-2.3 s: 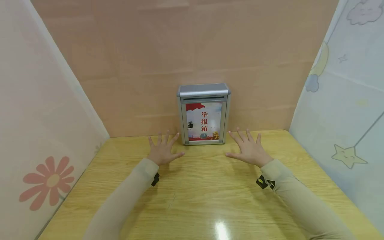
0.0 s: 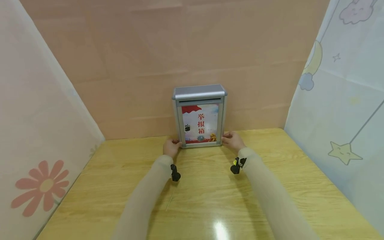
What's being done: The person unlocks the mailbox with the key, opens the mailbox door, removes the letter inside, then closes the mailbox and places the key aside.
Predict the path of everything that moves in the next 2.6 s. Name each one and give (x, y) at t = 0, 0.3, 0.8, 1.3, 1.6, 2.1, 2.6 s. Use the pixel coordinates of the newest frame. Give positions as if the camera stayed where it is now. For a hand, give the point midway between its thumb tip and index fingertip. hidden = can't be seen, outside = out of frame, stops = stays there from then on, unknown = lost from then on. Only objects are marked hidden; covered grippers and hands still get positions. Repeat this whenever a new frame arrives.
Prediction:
right hand: (226, 139) (226, 139) (226, 140) (226, 141) (226, 140) (221, 142) (192, 129)

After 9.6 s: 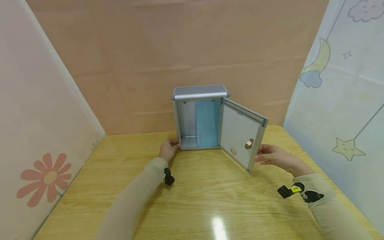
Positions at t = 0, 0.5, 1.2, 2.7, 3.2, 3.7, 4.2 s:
light blue envelope: (208, 123) (208, 123) (208, 123) (208, 124) (207, 122) (200, 136) (160, 145)
left hand: (181, 146) (181, 146) (179, 141) (201, 125) (200, 122) (190, 135) (147, 142)

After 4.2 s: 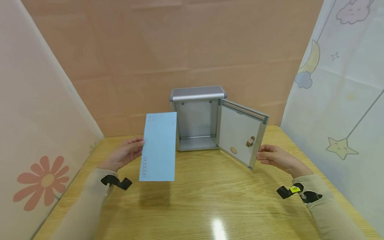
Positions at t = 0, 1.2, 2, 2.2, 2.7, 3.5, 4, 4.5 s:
light blue envelope: (159, 146) (164, 158) stops
left hand: (146, 143) (156, 155) (154, 160) (154, 160) (164, 143) (177, 139) stops
right hand: (263, 155) (262, 155) (263, 155) (263, 154) (263, 154) (263, 154) (259, 157) (248, 164)

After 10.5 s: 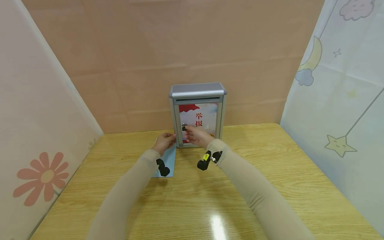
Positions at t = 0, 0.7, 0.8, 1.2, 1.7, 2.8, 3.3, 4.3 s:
key with black head: (184, 129) (184, 128) (184, 128) (184, 128) (184, 128) (184, 132) (213, 146) (223, 156)
right hand: (187, 128) (187, 129) (187, 129) (187, 129) (187, 128) (187, 133) (218, 149) (229, 159)

